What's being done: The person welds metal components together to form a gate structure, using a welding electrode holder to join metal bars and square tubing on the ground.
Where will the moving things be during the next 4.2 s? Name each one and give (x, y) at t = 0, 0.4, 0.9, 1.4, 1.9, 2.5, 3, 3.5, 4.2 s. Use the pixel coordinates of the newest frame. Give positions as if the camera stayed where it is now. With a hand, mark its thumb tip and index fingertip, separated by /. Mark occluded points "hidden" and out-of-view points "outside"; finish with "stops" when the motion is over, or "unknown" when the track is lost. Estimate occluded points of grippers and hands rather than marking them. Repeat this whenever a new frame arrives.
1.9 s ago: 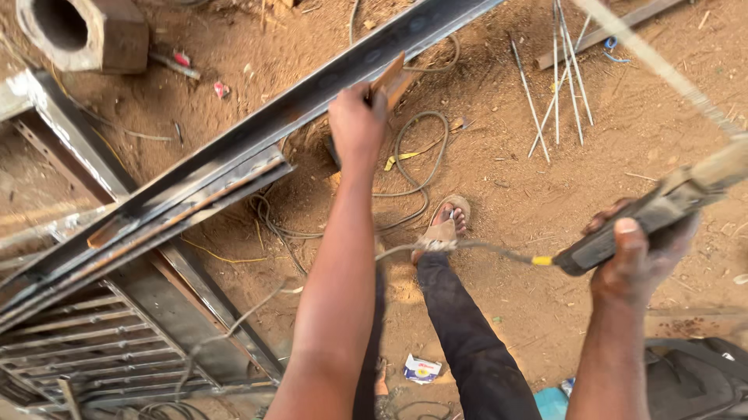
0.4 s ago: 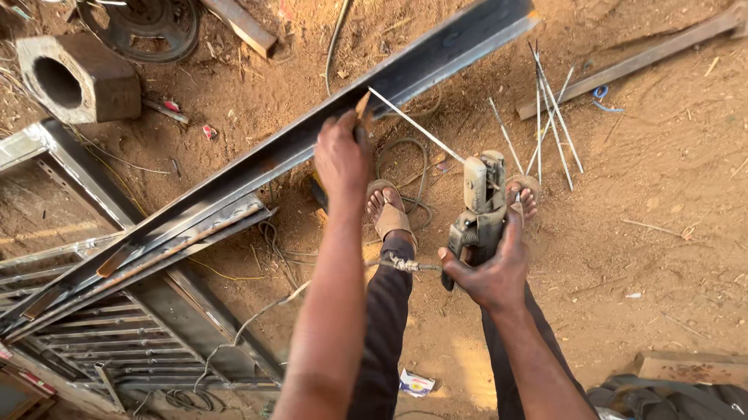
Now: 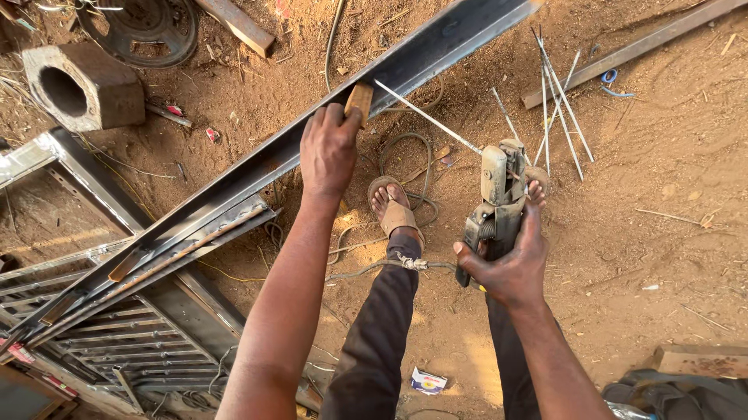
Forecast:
welding electrode holder with rod: (497, 210) (501, 207) (505, 204) (497, 201) (494, 197) (500, 197) (517, 199) (495, 193) (504, 193)
short rusty angle iron piece: (359, 102) (355, 102) (372, 92) (372, 86) (371, 84) (371, 83) (372, 84) (376, 85) (378, 80)
left hand: (346, 123)/(352, 115) (337, 115)/(341, 105) (352, 101)/(358, 105) (355, 93)/(358, 96) (355, 91)/(357, 90) (355, 91)/(359, 88) (360, 96)/(363, 89) (367, 91)/(364, 96) (376, 91)/(383, 75)
right hand: (460, 244)/(514, 189) (464, 241)/(517, 189) (462, 235)/(512, 194) (459, 230)/(510, 182) (453, 228)/(503, 183) (457, 223)/(500, 178) (498, 204)/(512, 181) (454, 223)/(506, 172) (464, 218)/(515, 167)

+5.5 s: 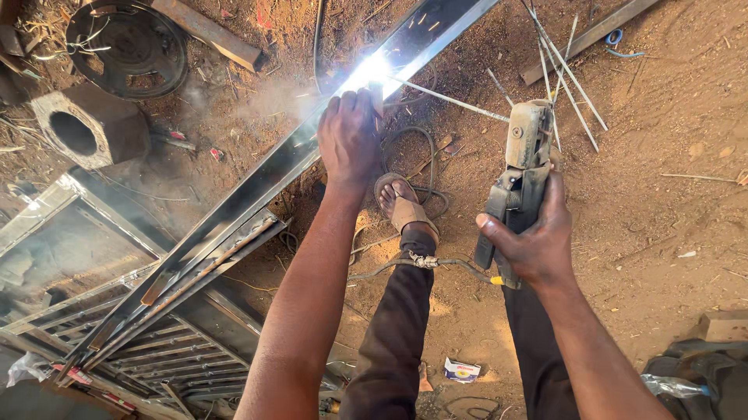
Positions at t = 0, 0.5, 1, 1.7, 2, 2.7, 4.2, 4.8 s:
right hand: (480, 217)/(521, 169) (483, 215)/(530, 156) (485, 214)/(525, 164) (487, 213)/(533, 159) (486, 213)/(529, 160) (487, 212)/(530, 159) (476, 207)/(550, 153) (476, 205)/(526, 153)

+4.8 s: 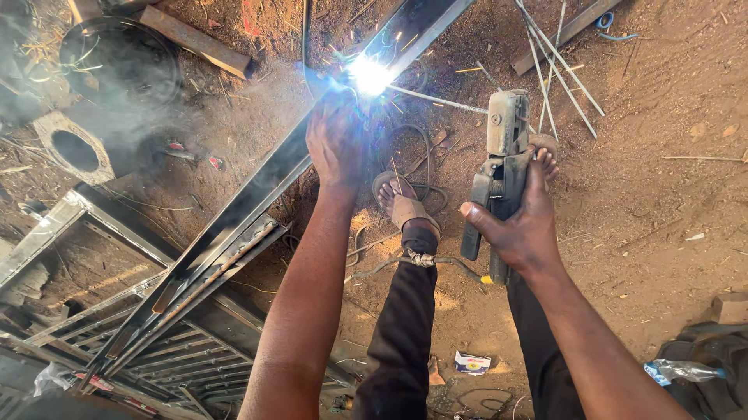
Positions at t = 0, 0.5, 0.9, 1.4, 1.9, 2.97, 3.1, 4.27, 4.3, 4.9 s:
welding electrode holder with rod: (504, 175) (526, 187) (446, 269) (352, 310) (337, 236) (325, 249) (336, 253) (323, 227) (322, 227) (331, 218)
short rusty angle iron piece: (362, 98) (362, 104) (279, 224) stops
left hand: (358, 114)/(356, 99) (352, 109)/(352, 95) (384, 276)/(386, 252) (396, 331)/(336, 297) (367, 263)/(309, 238) (339, 253)/(327, 239) (341, 258)/(340, 247) (345, 246)/(318, 240) (346, 247)/(317, 239) (356, 246)/(308, 223)
right hand: (465, 206)/(513, 154) (477, 225)/(528, 177) (448, 308)/(449, 263) (377, 368)/(374, 309) (418, 325)/(409, 299) (423, 309)/(423, 285) (419, 309)/(418, 285) (431, 305)/(429, 281) stops

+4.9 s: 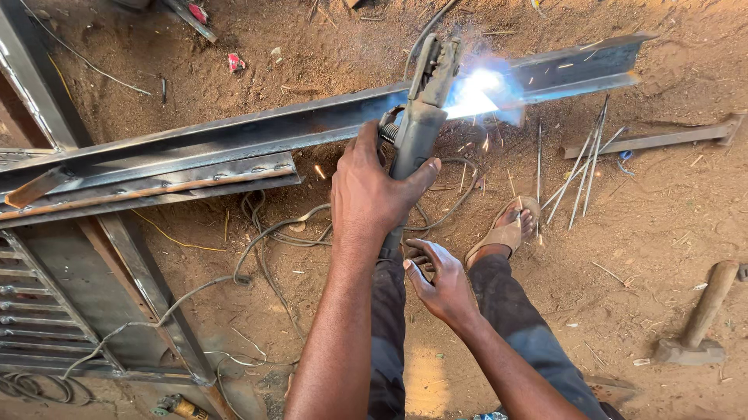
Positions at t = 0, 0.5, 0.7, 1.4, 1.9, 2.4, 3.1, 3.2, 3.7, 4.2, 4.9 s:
welding electrode holder with rod: (421, 131) (400, 133) (386, 131) (382, 124) (365, 196) (423, 192) (418, 192) (420, 189) (438, 189) (433, 189) (432, 186)
left hand: (438, 168)/(376, 123) (425, 160)/(367, 129) (413, 152)/(354, 135) (408, 146)/(349, 118) (393, 208)/(362, 185) (450, 206)/(416, 186) (440, 199)/(423, 185) (443, 200)/(422, 183) (465, 207)/(429, 187) (461, 206)/(427, 186) (461, 204)/(424, 183)
right hand: (405, 264)/(410, 241) (408, 259)/(414, 238) (407, 260)/(411, 237) (402, 289)/(406, 265) (417, 273)/(423, 255) (447, 254)/(461, 237) (438, 251)/(457, 225) (438, 253)/(457, 226) (449, 251)/(463, 222) stops

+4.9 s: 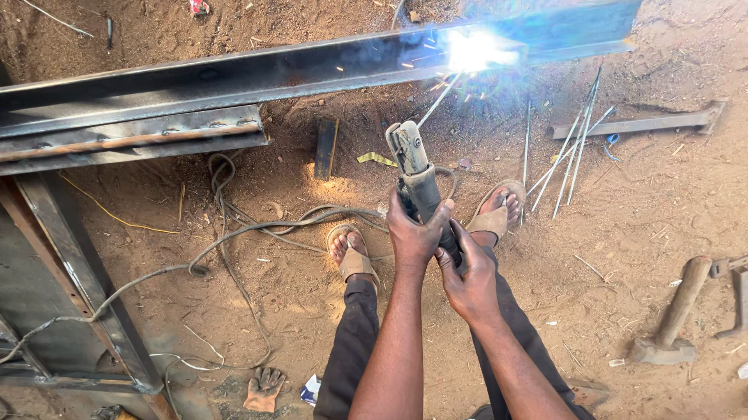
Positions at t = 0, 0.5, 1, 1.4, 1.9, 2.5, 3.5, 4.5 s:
welding electrode holder with rod: (420, 187) (420, 187) (420, 184) (419, 184) (414, 185) (409, 178) (443, 191) (469, 185)
left hand: (449, 204)/(410, 185) (449, 203)/(416, 187) (448, 201)/(417, 185) (450, 200)/(416, 185) (442, 200)/(414, 183) (436, 189)/(405, 175) (458, 208)/(408, 181) (474, 222)/(437, 191)
right hand: (436, 250)/(450, 220) (436, 250)/(449, 219) (438, 247)/(450, 218) (438, 247)/(451, 217) (436, 249)/(445, 216) (442, 248)/(451, 215) (454, 246)/(459, 215) (468, 239)/(466, 204)

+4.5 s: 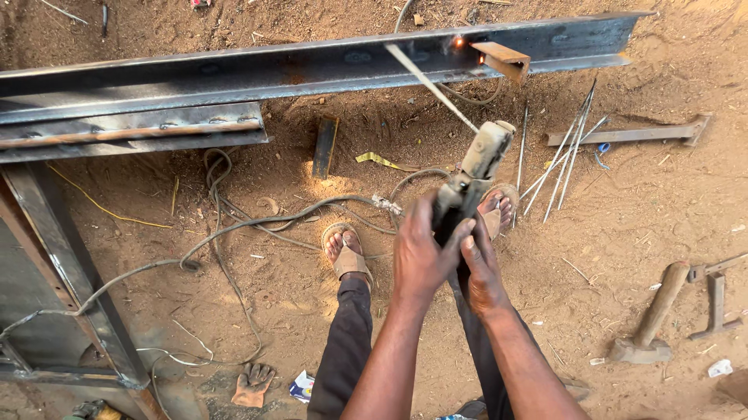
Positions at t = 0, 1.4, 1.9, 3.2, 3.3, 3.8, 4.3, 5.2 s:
welding electrode holder with rod: (467, 187) (480, 234) (485, 231) (413, 199) (414, 197) (414, 193) (415, 191) (416, 187)
left hand: (472, 225)/(436, 192) (438, 270)/(426, 248) (443, 269)/(431, 249) (434, 239)/(403, 201) (435, 238)/(400, 199) (436, 235)/(401, 195) (437, 234)/(402, 193) (438, 231)/(400, 187)
right hand: (465, 241)/(463, 205) (458, 244)/(480, 246) (464, 239)/(486, 243) (406, 223)/(422, 199) (405, 222)/(422, 200) (406, 220)/(422, 196) (406, 217)/(422, 193) (405, 215)/(422, 189)

